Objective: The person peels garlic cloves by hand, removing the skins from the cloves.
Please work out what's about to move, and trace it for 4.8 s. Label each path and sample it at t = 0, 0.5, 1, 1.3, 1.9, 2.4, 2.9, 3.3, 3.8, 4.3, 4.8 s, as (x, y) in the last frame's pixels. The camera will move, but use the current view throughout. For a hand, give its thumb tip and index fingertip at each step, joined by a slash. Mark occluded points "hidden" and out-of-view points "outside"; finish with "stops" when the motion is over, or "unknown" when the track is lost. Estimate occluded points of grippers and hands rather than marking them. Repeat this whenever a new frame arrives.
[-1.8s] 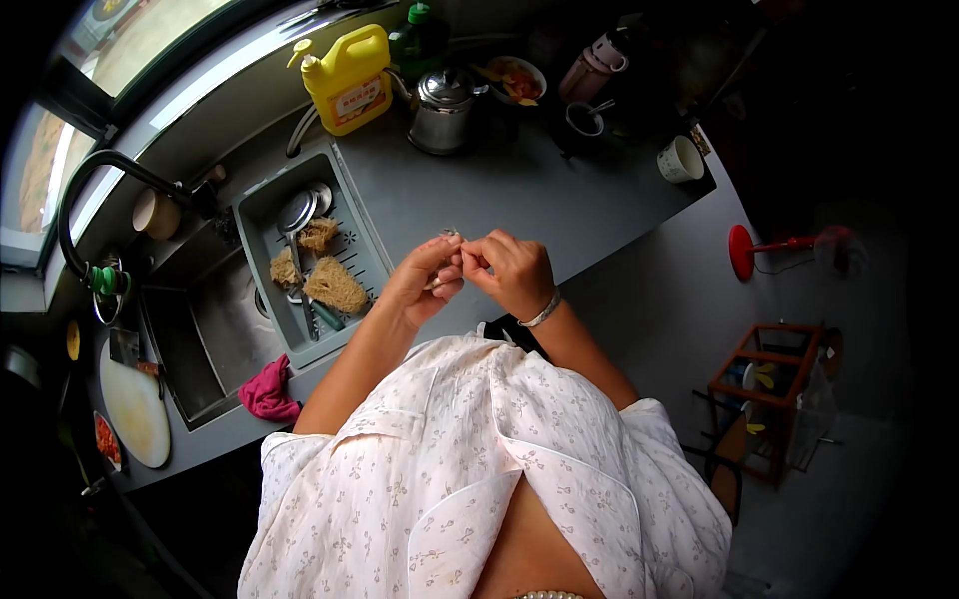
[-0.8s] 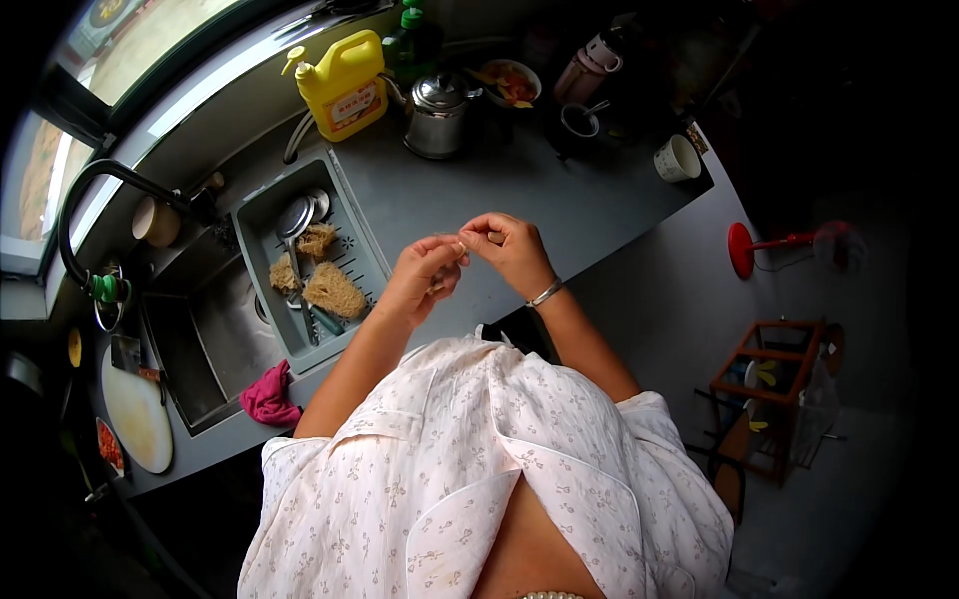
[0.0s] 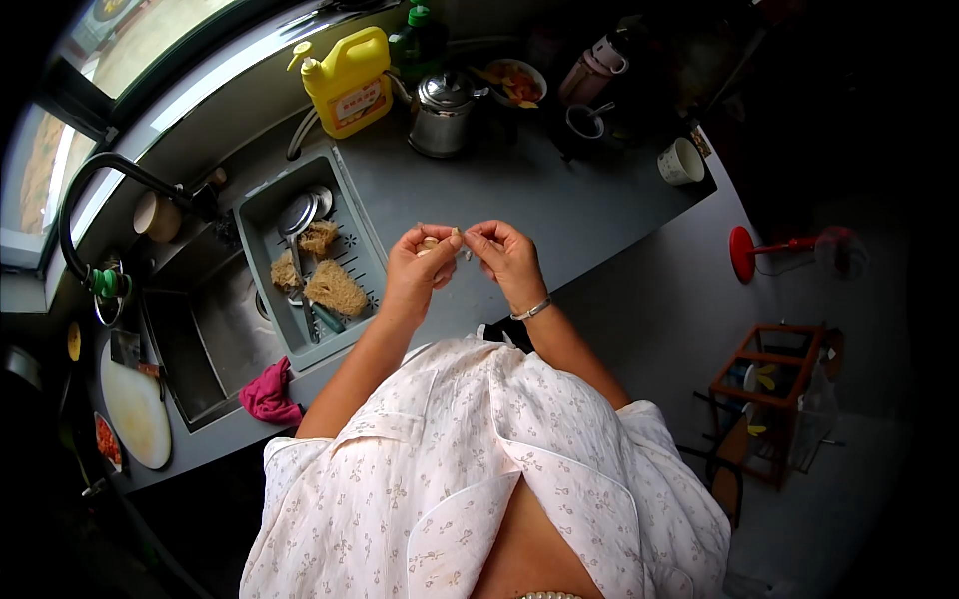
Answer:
handful of unpeeled garlic cloves: (429, 244) (436, 260) (424, 239) (422, 239) (432, 271) (432, 279) stops
right hand: (470, 237)/(466, 239) (472, 244)/(473, 243) (478, 233)/(476, 237) (482, 231)/(474, 232) (467, 241)/(474, 238) (473, 238)/(470, 243) (483, 219)/(483, 220) (459, 240)/(465, 236) (465, 234)/(463, 240) (473, 227)/(466, 238) (479, 220)/(472, 228)

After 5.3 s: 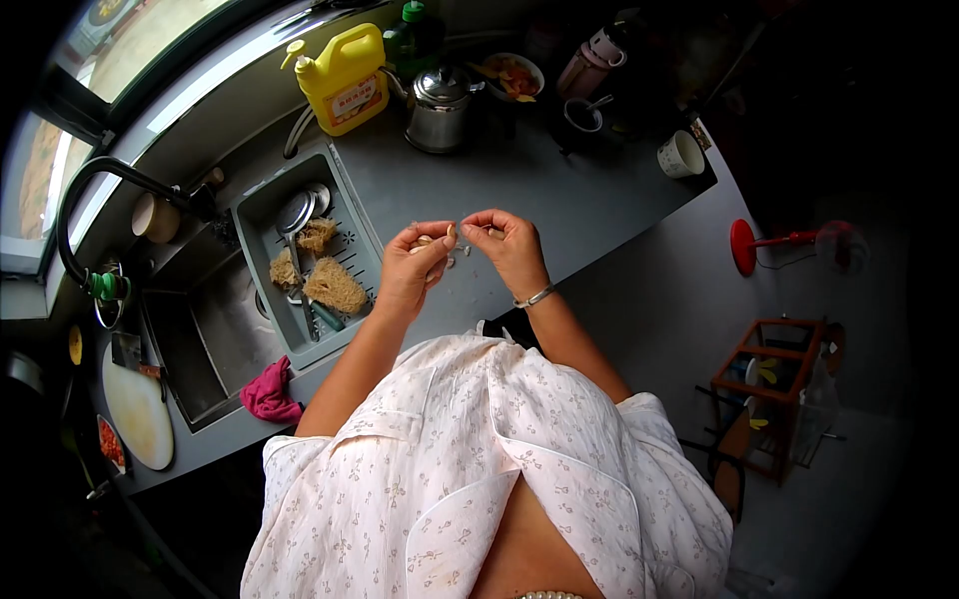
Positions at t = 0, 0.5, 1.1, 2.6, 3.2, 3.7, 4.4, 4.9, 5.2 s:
garlic clove: (451, 231) (458, 242) (457, 236) (457, 238) (440, 225) (440, 227) (486, 245) (486, 259) (484, 281)
handful of unpeeled garlic cloves: (423, 241) (427, 257) (426, 243) (429, 257) (422, 270) (424, 273) (430, 275) hidden hidden
left hand: (452, 239)/(451, 230) (452, 249)/(454, 240) (457, 244)/(453, 239) (452, 246)/(454, 238) (435, 226)/(440, 217) (434, 231)/(438, 234) (438, 235)/(443, 235) (449, 241)/(452, 245) (455, 251)/(456, 256)
right hand: (467, 226)/(468, 224) (467, 241)/(464, 247) (472, 231)/(467, 242) (464, 236)/(464, 242) (474, 227)/(471, 234) (470, 223)/(468, 224) (500, 219)/(483, 233) (493, 239)/(463, 229) (479, 257)/(457, 240)

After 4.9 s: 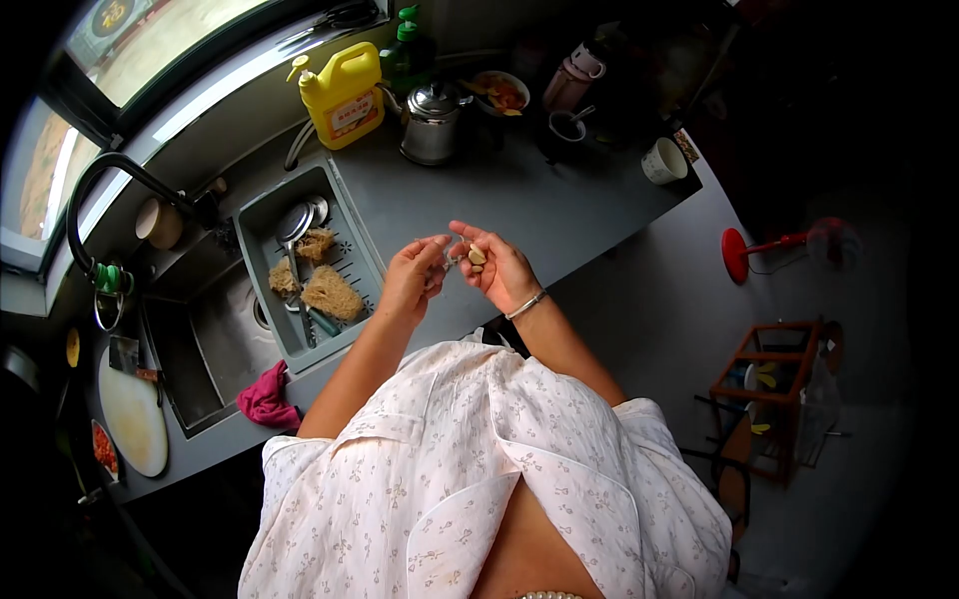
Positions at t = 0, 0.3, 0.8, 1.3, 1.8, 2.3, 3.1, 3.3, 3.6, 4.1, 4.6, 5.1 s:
garlic clove: (477, 256) (475, 277) (476, 273) hidden hidden hidden hidden hidden hidden hidden hidden hidden
left hand: (441, 238)/(444, 243) (447, 248)/(448, 254) (442, 229)/(443, 239) (436, 249)/(455, 251) (433, 233)/(453, 243) (434, 235)/(457, 246) (431, 229)/(438, 231) (432, 228)/(438, 238) (428, 223)/(437, 238) (432, 227)/(441, 233) (447, 235)/(454, 232) (444, 234)/(443, 231)
right hand: (482, 236)/(455, 229) (470, 253)/(449, 240) (473, 261)/(457, 252) (457, 249)/(445, 249) (438, 261)/(438, 256) (452, 252)/(451, 252) (451, 232)/(450, 228) (451, 235)/(450, 227) (449, 236)/(446, 229) (451, 240)/(458, 236) (474, 216)/(475, 214) (462, 227)/(465, 226)

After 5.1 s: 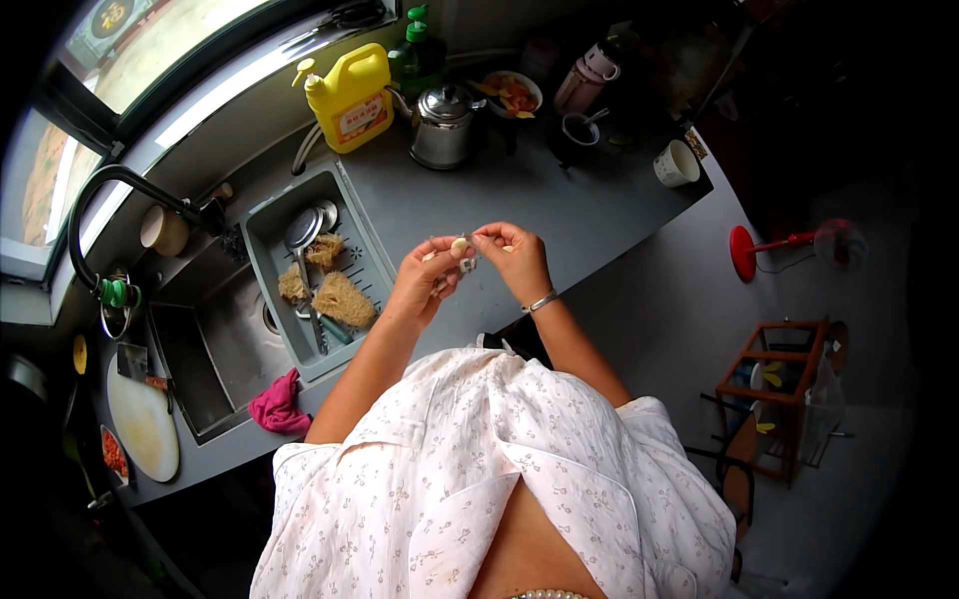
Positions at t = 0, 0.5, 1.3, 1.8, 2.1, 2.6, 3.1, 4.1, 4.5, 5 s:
handful of unpeeled garlic cloves: (439, 286) (430, 259) (433, 257) (437, 279) (439, 278) (444, 282) (437, 285) (439, 264) (435, 258) (433, 281)
left hand: (460, 248)/(458, 244) (461, 252)/(456, 246) (463, 244)/(465, 233) (442, 234)/(456, 230) (446, 236)/(455, 228) (447, 236)/(464, 236) (446, 243)/(466, 238) (462, 261)/(456, 250) (473, 259)/(469, 243) (451, 247)/(452, 231)
right hand: (477, 239)/(479, 237) (478, 244)/(474, 252) (471, 240)/(471, 244) (481, 237)/(477, 241) (464, 255)/(465, 240) (474, 248)/(478, 246) (478, 239)/(473, 244) (468, 255)/(472, 254) (480, 243)/(479, 247) (496, 231)/(497, 237)

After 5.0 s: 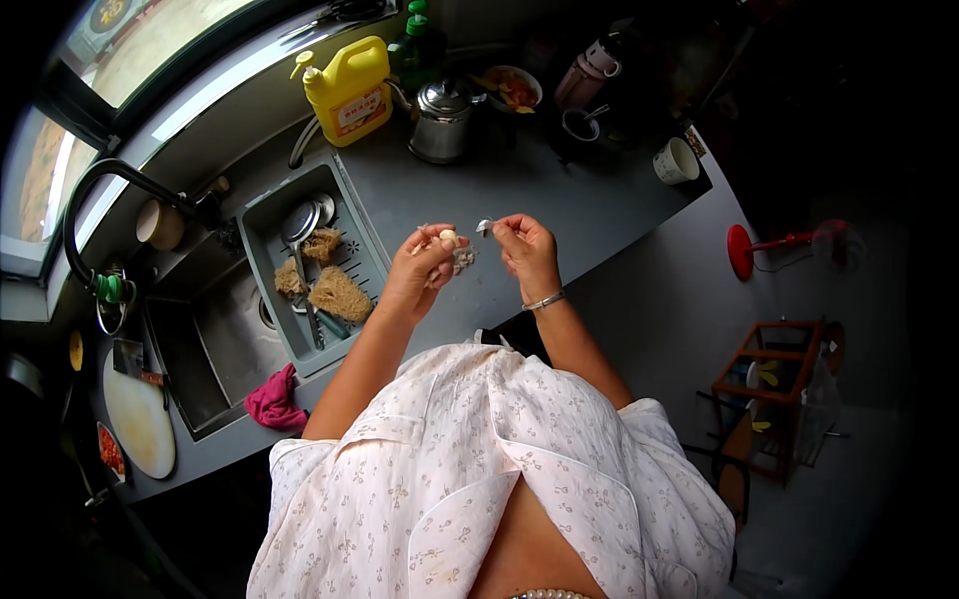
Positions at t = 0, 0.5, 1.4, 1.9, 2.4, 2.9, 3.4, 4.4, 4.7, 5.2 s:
garlic clove: (448, 237) (448, 238) (453, 243) (449, 245) (497, 231) hidden hidden hidden hidden hidden
left hand: (450, 241)/(451, 225) (444, 241)/(450, 229) (448, 248)/(455, 231) (453, 246)/(460, 228) (449, 235)/(466, 229) (445, 238)/(452, 235) (448, 240)/(455, 243) (461, 246)/(474, 241) (462, 248)/(471, 245) (454, 243)/(459, 247)
right hand: (495, 226)/(496, 232) (477, 238)/(476, 233) (483, 229)/(485, 229) (458, 237)/(459, 239) (501, 218)/(500, 235) (506, 215)/(499, 238) (462, 256)/(465, 251) (483, 233)/(490, 231) (494, 222)/(499, 223) (472, 241)/(474, 245)

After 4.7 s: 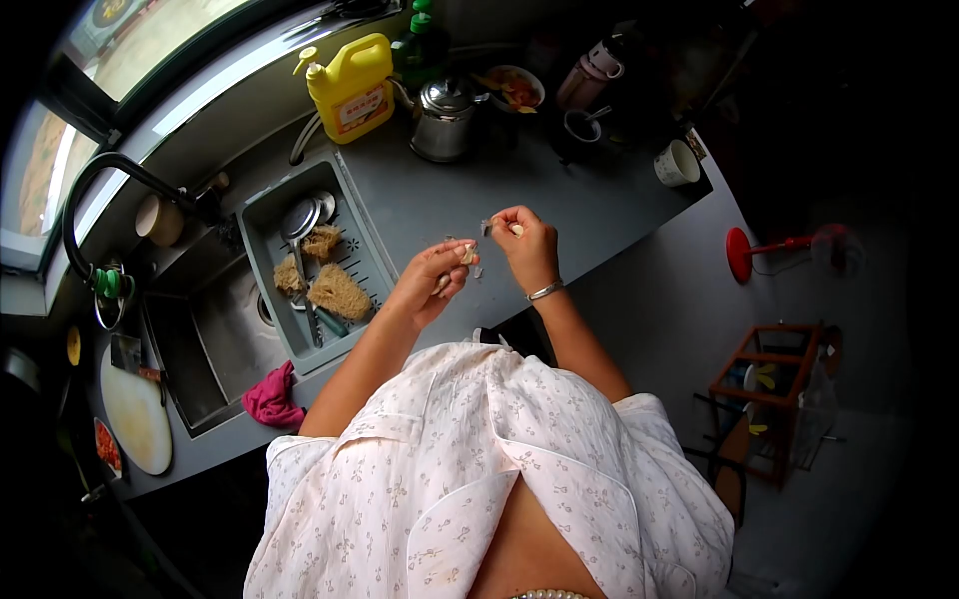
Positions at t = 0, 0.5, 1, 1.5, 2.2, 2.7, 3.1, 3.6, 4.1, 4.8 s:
handful of unpeeled garlic cloves: (442, 282) (441, 280) (439, 279) (437, 255) (428, 249) (422, 249) (426, 252) (440, 278) (443, 282) (426, 250)
left hand: (463, 247)/(472, 244) (455, 242)/(460, 246) (454, 239)/(457, 239) (466, 248)/(467, 245) (458, 239)/(462, 236) (451, 239)/(454, 233) (457, 240)/(460, 234) (459, 244)/(469, 232) (468, 248)/(468, 238) (457, 244)/(455, 237)
right hand: (495, 221)/(500, 223) (473, 240)/(475, 245) (478, 237)/(482, 246) (474, 240)/(476, 240) (481, 236)/(478, 241) (474, 242)/(475, 240) (477, 241)/(482, 239) (478, 235)/(476, 242) (485, 227)/(484, 228) (497, 218)/(492, 222)

